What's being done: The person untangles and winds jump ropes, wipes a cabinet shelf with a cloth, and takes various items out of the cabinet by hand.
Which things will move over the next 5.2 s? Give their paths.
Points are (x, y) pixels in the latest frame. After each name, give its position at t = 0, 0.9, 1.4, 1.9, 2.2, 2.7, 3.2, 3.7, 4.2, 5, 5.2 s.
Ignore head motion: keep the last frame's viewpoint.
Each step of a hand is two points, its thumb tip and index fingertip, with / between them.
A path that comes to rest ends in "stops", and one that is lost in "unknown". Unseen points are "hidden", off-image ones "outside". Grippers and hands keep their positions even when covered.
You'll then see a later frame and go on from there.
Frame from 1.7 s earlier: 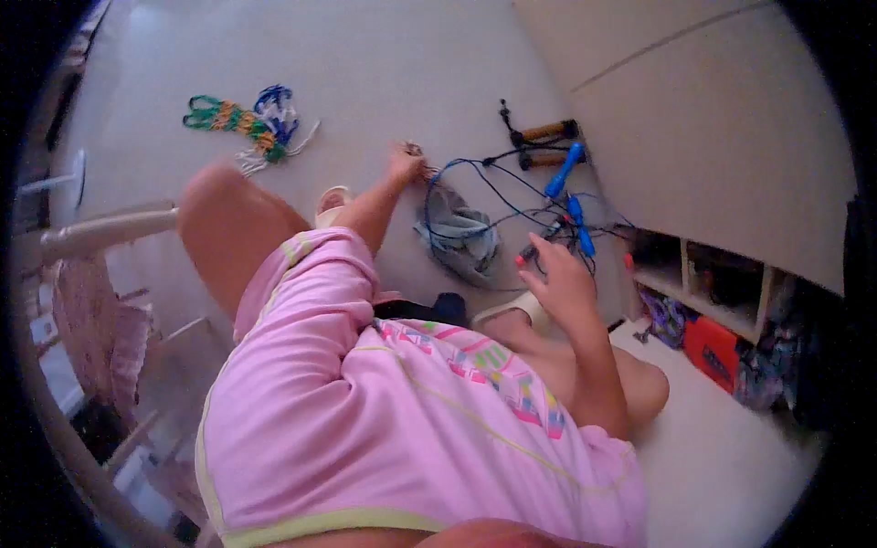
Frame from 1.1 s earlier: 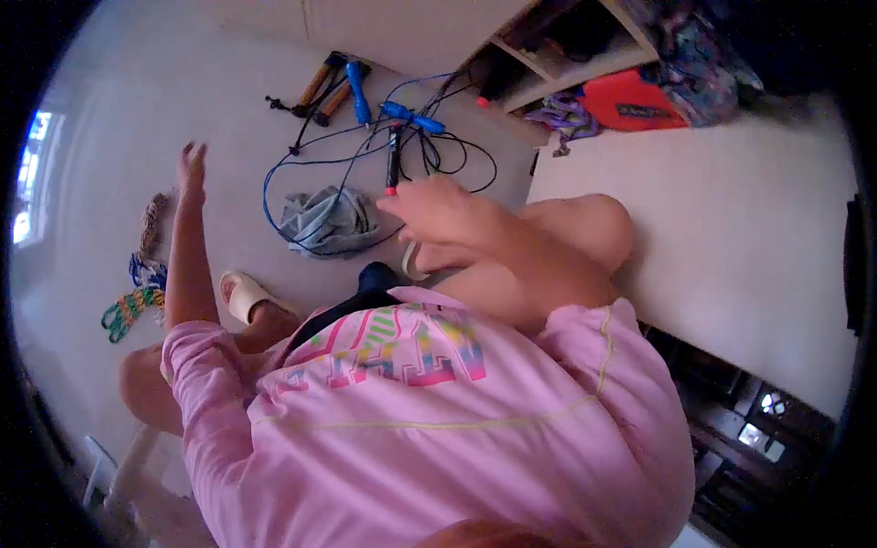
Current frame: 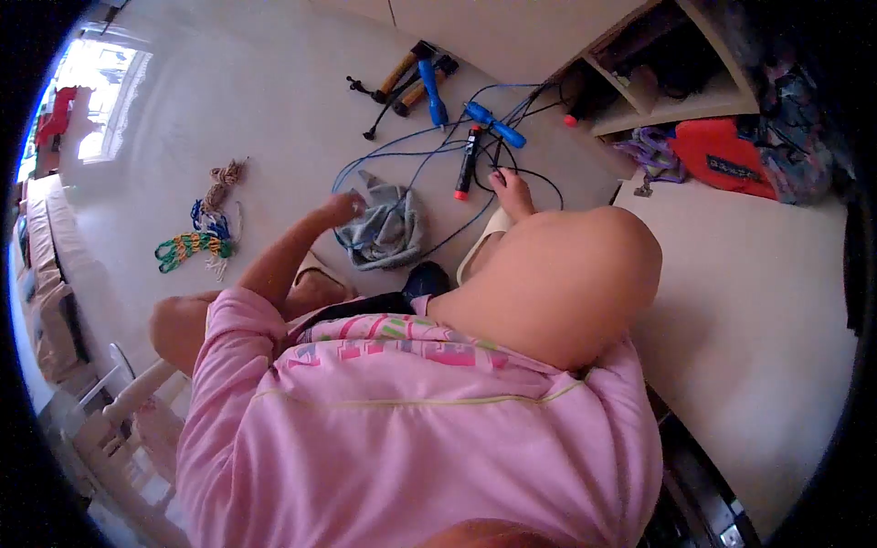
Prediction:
black jump rope with red-tipped handles: (486, 167) (404, 246) (238, 215) (229, 222) (238, 241) (327, 152) (440, 61) (193, 302) (438, 31) (259, 177) (260, 158)
blue jump rope: (438, 144) (403, 169) (263, 243) (188, 268) (149, 329) (286, 181) (342, 148) (256, 274) stops
left hand: (362, 216)/(361, 205) (419, 177)/(420, 213) (177, 134)/(185, 173) (162, 133)/(196, 123) (159, 195)/(204, 183) (112, 133)/(123, 132) (166, 112)/(156, 103) (333, 124)/(315, 68) (202, 110)/(209, 113) (307, 187)/(317, 170) (290, 175)/(293, 167)
right hand: (491, 176)/(497, 173) outside (397, 102)/(403, 102) (312, 199)/(316, 182) (301, 176)/(309, 158) (357, 97)/(377, 108) outside (321, 84)/(390, 125) unknown

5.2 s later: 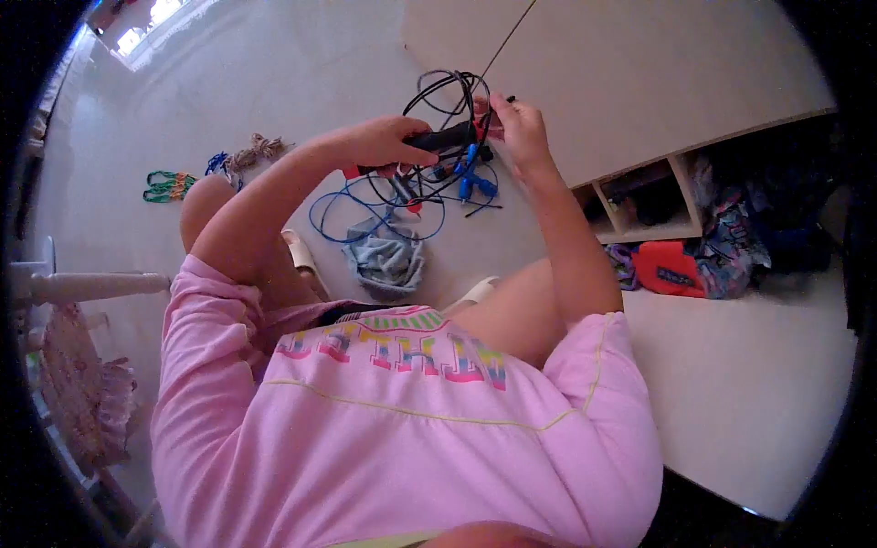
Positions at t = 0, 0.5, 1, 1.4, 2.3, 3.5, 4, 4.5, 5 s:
black jump rope with red-tipped handles: (441, 137) (457, 175) (434, 152) (451, 185) (447, 175) (440, 178) (432, 181) (391, 163) (422, 128)
left hand: (436, 162)/(427, 159) (362, 183)/(370, 170) (438, 126)/(456, 124) (458, 190)/(460, 158) (445, 151)/(456, 151) (447, 159)/(452, 154) (441, 157)/(448, 155) (382, 65)/(385, 76) (386, 108)/(392, 107)
right hand: (493, 95)/(482, 102) (572, 96)/(573, 98) (503, 117)/(503, 98) (490, 112)/(473, 115) (493, 110)/(479, 107) (491, 114)/(479, 106) (488, 116)/(476, 108) (433, 164)/(427, 157) (489, 117)/(479, 115)

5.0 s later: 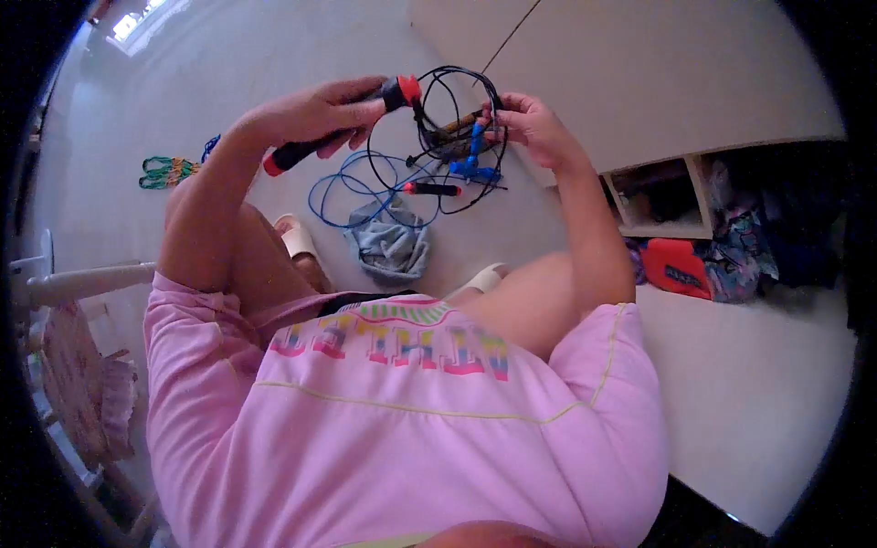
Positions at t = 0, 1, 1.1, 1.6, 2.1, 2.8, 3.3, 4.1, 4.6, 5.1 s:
black jump rope with red-tipped handles: (425, 123) (411, 151) (422, 155) (422, 221) (454, 197) (389, 194) (388, 175) (422, 145) (421, 167) (405, 169)
left hand: (384, 107)/(393, 102) (425, 70)/(439, 56) (445, 87)/(462, 65) (388, 115)/(404, 121) (350, 81)/(359, 83) (329, 4)/(352, 30) (206, 8)/(227, 3) (405, 84)/(428, 88) (431, 108)/(438, 124) (409, 89)/(422, 115)
right hand: (497, 110)/(487, 107) (427, 185)/(427, 183) (456, 127)/(456, 129) (634, 94)/(637, 91) (675, 124)/(696, 126) (429, 141)/(432, 145) (437, 213)/(444, 201) (477, 107)/(404, 139) (442, 147)/(427, 142) (443, 139)/(417, 155)

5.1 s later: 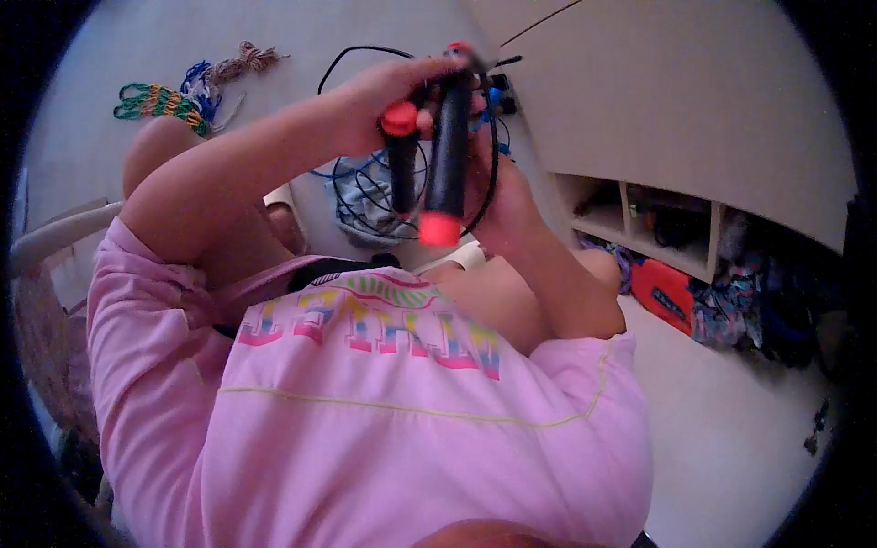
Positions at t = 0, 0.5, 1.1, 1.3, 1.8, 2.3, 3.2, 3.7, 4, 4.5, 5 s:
black jump rope with red-tipped handles: (432, 151) (431, 121) (451, 118) (453, 121) (458, 153) (466, 167) (468, 163) (482, 164) (477, 160) (451, 172) (459, 172)
left hand: (462, 54)/(467, 89) (437, 16)/(453, 52) (464, 48)/(468, 59) (469, 61)/(471, 64) (479, 109)/(478, 120) (480, 140)/(473, 142) (473, 117)/(478, 127) (476, 112)/(489, 112) (476, 106)/(492, 102) (434, 46)/(487, 84) (422, 70)/(465, 107)
right hand: (489, 127)/(449, 135) (468, 148)/(430, 146) (503, 161)/(443, 160) (461, 162)/(463, 137) (472, 182)/(464, 155) (495, 177)/(461, 165) (504, 142)/(461, 175) (530, 124)/(495, 195) (525, 126)/(484, 202) (452, 183)/(444, 135) (453, 170)/(455, 145)

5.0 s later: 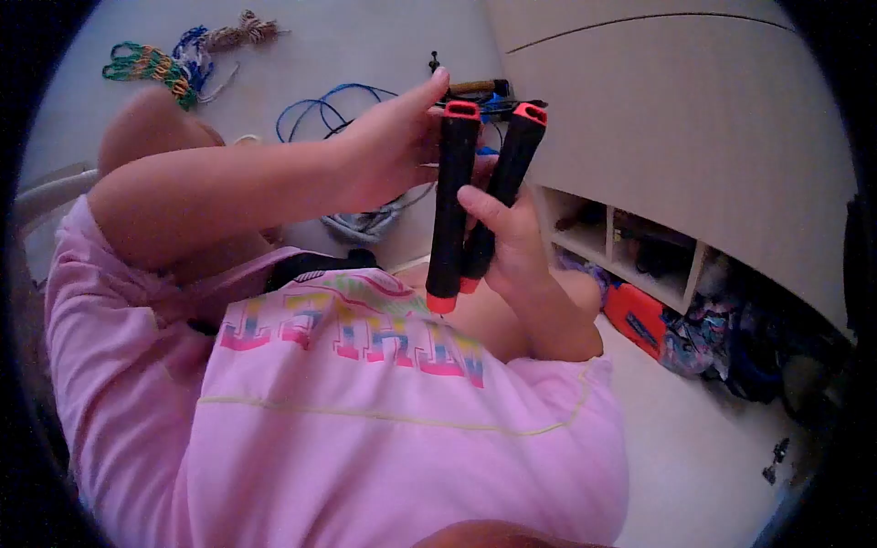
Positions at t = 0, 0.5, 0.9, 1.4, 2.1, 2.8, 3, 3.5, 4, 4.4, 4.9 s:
black jump rope with red-tipped handles: (473, 192) (472, 181) (493, 188) (487, 195) (488, 188) (481, 188) (479, 188) (486, 190) (478, 189) stops
left hand: (451, 78)/(486, 124) (482, 140)/(482, 125) (479, 167)/(494, 144) (477, 175)/(499, 148) (477, 174)/(501, 144) (462, 184)/(497, 141) (462, 184)/(493, 144) (470, 171)/(484, 151) (469, 165)/(483, 152) (466, 165)/(481, 153) (466, 165)/(488, 140)
right hand: (469, 191)/(470, 162) (442, 202)/(469, 153) (492, 188)/(469, 167) (486, 198)/(470, 169) (486, 189)/(471, 162) (474, 193)/(464, 155) (473, 191)/(459, 155) (494, 183)/(470, 160) (485, 179)/(469, 155) stops

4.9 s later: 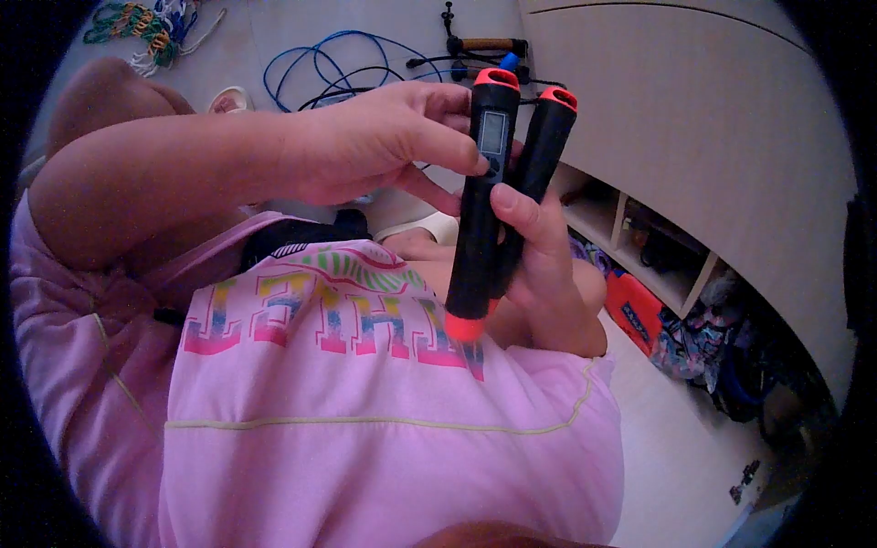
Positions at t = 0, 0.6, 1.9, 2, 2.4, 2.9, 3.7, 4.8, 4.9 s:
black jump rope with red-tipped handles: (496, 192) (490, 184) (485, 177) (488, 171) (498, 165) (498, 201) (453, 289) hidden hidden
left hand: (490, 167)/(516, 128) (494, 165)/(509, 128) (473, 169)/(504, 124) (470, 169)/(504, 120) (495, 148)/(527, 106) (507, 171)/(548, 131) (556, 313)/(517, 297) unknown
right hand: (507, 191)/(482, 145) (492, 194)/(475, 149) (489, 184)/(470, 142) (483, 182)/(471, 138) (472, 171)/(488, 132) (473, 209)/(498, 171) (488, 240)/(620, 192) (594, 177)/(604, 160) (589, 160)/(614, 139)

